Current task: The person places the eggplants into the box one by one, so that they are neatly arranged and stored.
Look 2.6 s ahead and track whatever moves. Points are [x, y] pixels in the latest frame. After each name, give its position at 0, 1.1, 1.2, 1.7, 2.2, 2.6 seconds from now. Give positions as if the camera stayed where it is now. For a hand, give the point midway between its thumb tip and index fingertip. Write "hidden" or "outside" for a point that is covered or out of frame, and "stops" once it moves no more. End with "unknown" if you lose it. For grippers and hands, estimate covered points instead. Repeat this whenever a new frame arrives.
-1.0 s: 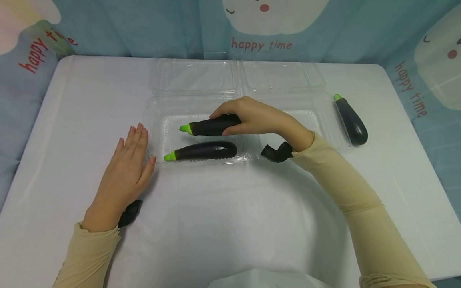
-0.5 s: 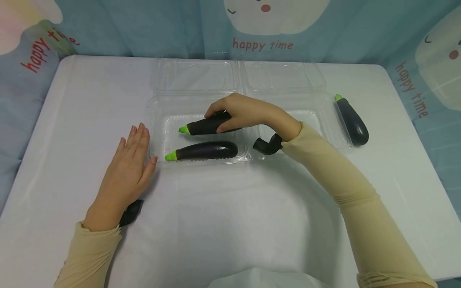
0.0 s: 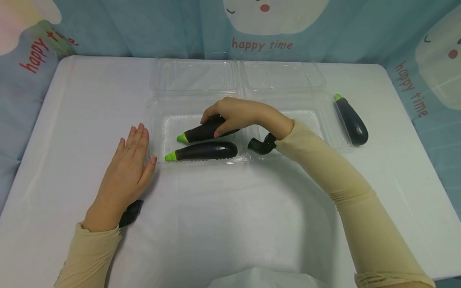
right hand: [203, 130] [215, 127] [215, 126] [230, 105] [244, 92] [244, 86]

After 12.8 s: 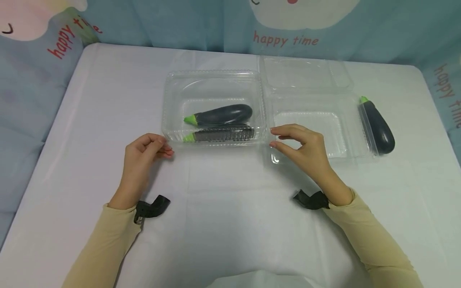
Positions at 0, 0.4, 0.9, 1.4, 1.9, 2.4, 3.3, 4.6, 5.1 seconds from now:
clear plastic clamshell box: [215, 109] [214, 108] [213, 107] [206, 104] stops
left hand: [158, 140] [158, 138] [157, 139] [148, 133] [140, 132] [191, 163] [278, 168] [275, 164] [275, 164]
right hand: [268, 139] [268, 140] [266, 142] [267, 140] [269, 139] [286, 133] [338, 111] [386, 108] [381, 113]

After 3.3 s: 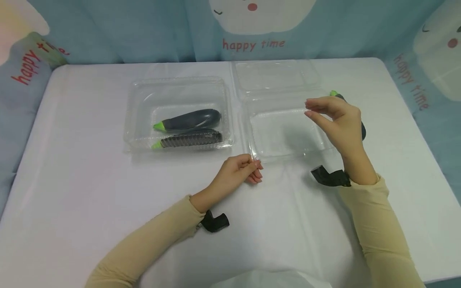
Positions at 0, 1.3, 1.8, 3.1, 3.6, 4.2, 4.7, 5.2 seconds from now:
right hand: [306, 107] [353, 99] [351, 105] [342, 111] [340, 111] [336, 113] [337, 113] [342, 110]

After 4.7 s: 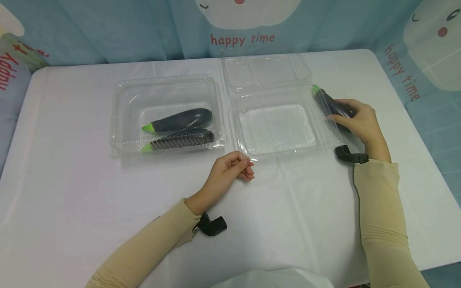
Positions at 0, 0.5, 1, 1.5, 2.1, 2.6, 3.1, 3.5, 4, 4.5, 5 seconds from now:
dark purple eggplant with green stem: [335, 108] [338, 106] [344, 101] [348, 97] [341, 94] [334, 97] [320, 105] [303, 115] [287, 129] [282, 134] [280, 135]
right hand: [330, 107] [334, 104] [341, 99] [345, 95] [339, 94] [331, 99] [318, 108] [303, 119] [288, 133] [282, 138] [281, 139]

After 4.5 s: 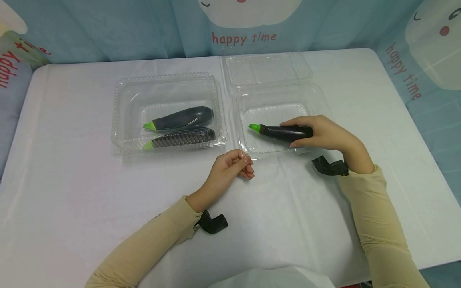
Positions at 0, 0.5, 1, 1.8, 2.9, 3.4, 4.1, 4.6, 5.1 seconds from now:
right hand: [283, 137] [282, 137] [283, 136] [285, 133] [298, 119] [316, 104] [334, 90] [325, 73] [315, 73]

